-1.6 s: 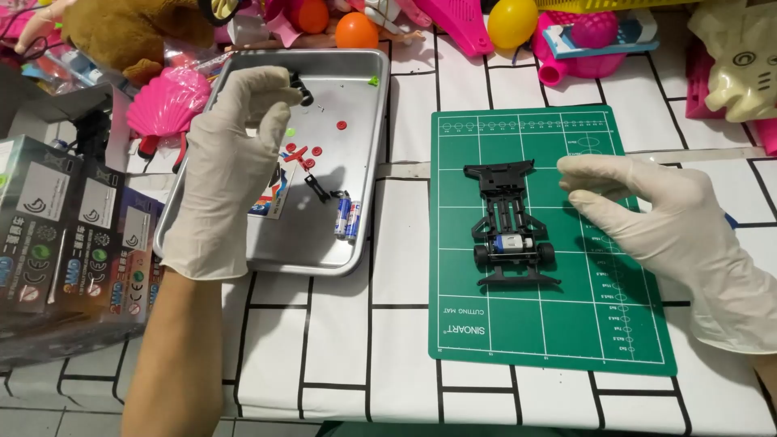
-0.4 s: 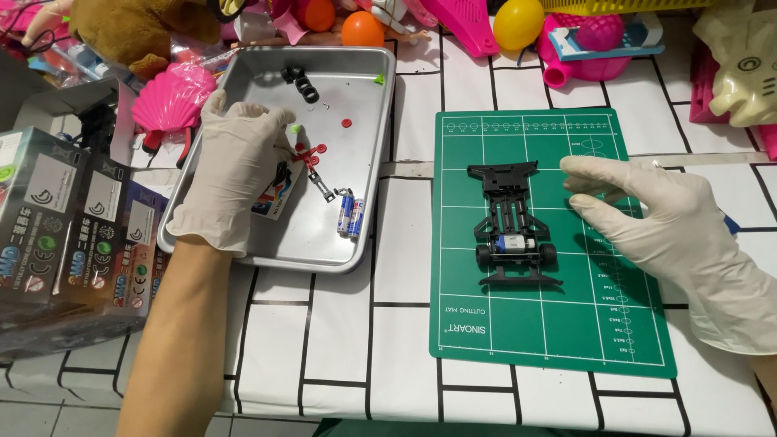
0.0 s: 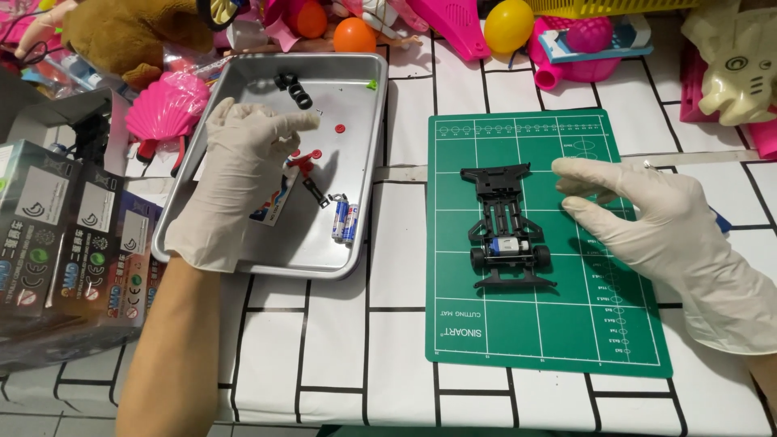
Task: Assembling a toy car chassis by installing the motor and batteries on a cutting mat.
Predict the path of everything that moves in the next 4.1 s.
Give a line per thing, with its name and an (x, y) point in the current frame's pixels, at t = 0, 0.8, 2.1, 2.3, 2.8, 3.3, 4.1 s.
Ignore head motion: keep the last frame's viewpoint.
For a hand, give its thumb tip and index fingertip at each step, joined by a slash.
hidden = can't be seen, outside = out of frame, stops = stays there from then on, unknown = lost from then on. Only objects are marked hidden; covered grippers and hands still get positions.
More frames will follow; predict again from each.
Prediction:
thin metal axle: (319, 115) (470, 228) (528, 216) (535, 213) (551, 208) stops
small black wheel hub: (290, 79) (290, 79) hidden hidden hidden hidden (354, 86)
left hand: (287, 133)/(314, 125) (460, 231)/(449, 224) (290, 74)/(281, 88) (294, 75)/(277, 73) (267, 66)/(263, 69) (304, 88)/(297, 82) (358, 79)/(356, 73)
right hand: (566, 206)/(562, 165) (531, 261)/(533, 207) (548, 228)/(541, 212) (550, 226)/(547, 210) (564, 215)/(562, 199) stops

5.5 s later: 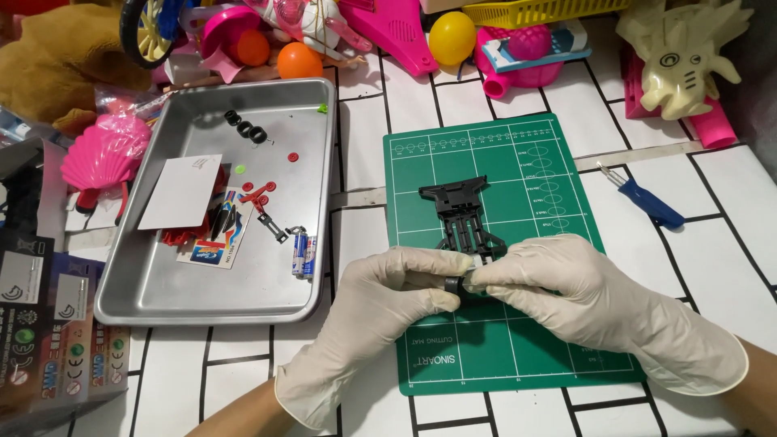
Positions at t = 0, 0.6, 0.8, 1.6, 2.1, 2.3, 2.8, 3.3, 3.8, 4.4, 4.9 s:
small black wheel hub: (453, 285) (471, 291) (464, 298) (461, 294) (463, 289) (463, 290) (464, 295) (464, 299) (465, 306) (466, 315) hidden
left hand: (457, 304)/(460, 268) (462, 311)/(461, 271) (466, 316)/(458, 279) (468, 314)/(460, 274) (468, 303)/(468, 277) (470, 307)/(472, 268) (477, 312)/(479, 294) (466, 320)/(462, 288) (474, 328)/(468, 300) (478, 338)/(477, 302) (478, 336)/(471, 296)
right hand: (493, 295)/(474, 283) (492, 302)/(473, 290) (493, 300)/(473, 306) (497, 300)/(478, 291) (514, 298)/(480, 268) (514, 280)/(489, 270) (495, 306)/(478, 308) (512, 306)/(479, 281) (496, 309)/(486, 311) (515, 307)/(484, 300) (496, 318)/(483, 314)

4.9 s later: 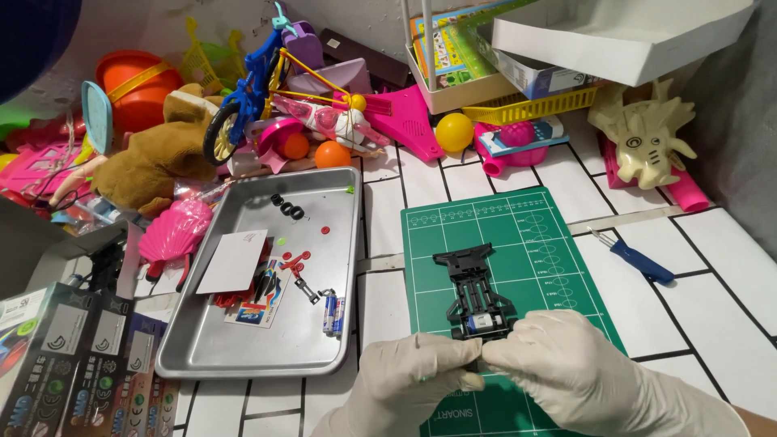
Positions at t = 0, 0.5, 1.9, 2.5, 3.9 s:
small black wheel hub: hidden hidden (477, 332) (487, 313) (484, 331)
black rubber tire: (296, 214) (296, 214) (296, 214) (297, 209) (459, 331)
left hand: (485, 380)/(475, 342) (471, 363)/(472, 333) (462, 344)/(457, 301) (288, 217)/(301, 194) (465, 350)/(466, 313)
right hand: (497, 359)/(487, 358) (512, 332)/(480, 328) (488, 330)/(475, 318) (497, 315)/(496, 308) (491, 337)/(486, 323)

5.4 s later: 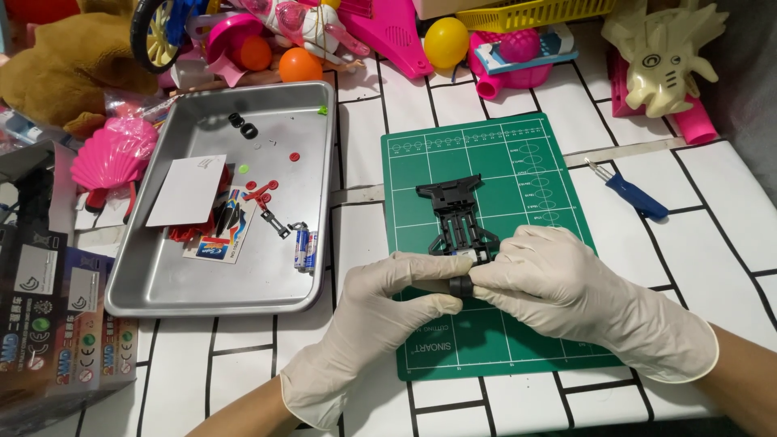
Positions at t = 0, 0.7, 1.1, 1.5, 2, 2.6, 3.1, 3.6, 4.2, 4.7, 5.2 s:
left hand: (460, 309)/(462, 265) (461, 314)/(458, 269) (459, 313)/(459, 269) (458, 315)/(460, 270) (460, 319)/(458, 271) (458, 317)/(459, 272) (460, 321)/(458, 274) stops
right hand: (471, 287)/(476, 282) (471, 289)/(472, 281) (473, 291)/(475, 286) (473, 294)/(479, 294) (471, 292)/(473, 288) (473, 293)/(480, 297) (473, 296)/(472, 294) (472, 295)/(472, 293) (472, 297)/(475, 299) (475, 299)/(483, 311) (471, 295)/(473, 293)

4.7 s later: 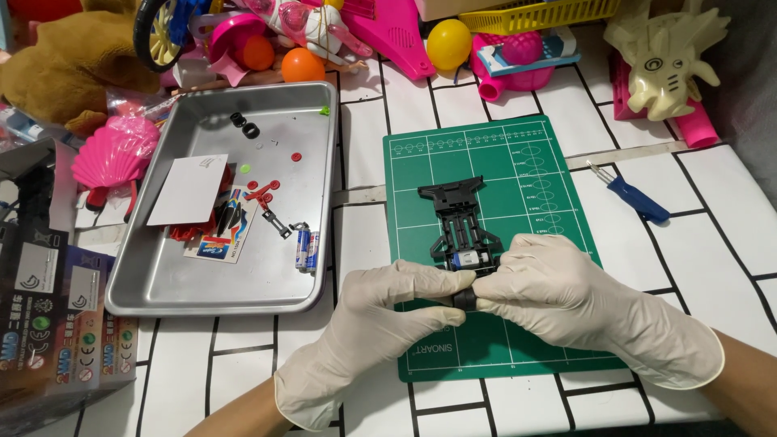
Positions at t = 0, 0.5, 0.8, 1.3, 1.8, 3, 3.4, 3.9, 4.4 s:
left hand: (461, 322)/(460, 276) (462, 328)/(456, 280) (460, 321)/(458, 279) (462, 325)/(456, 284) (462, 331)/(454, 290) (460, 325)/(454, 291) (460, 329)/(452, 293) stops
right hand: (476, 301)/(484, 312) (472, 296)/(475, 294) stops

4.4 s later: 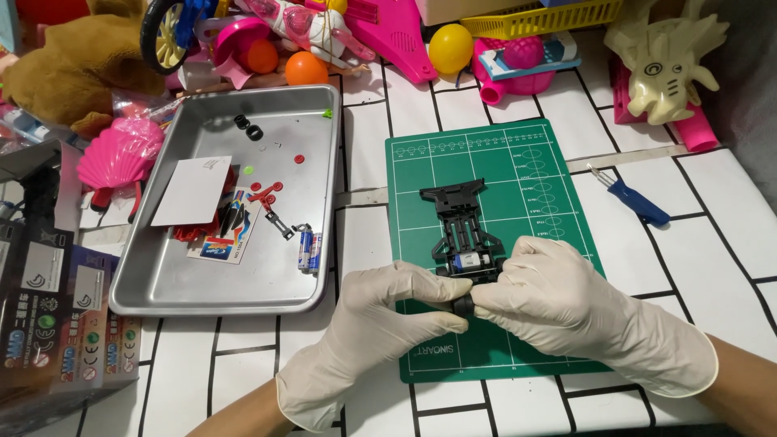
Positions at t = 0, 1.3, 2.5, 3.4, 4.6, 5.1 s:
left hand: (462, 332)/(449, 297) (461, 319)/(459, 275) (457, 319)/(455, 279) (457, 323)/(460, 280) (460, 331)/(456, 287) (460, 327)/(455, 288)

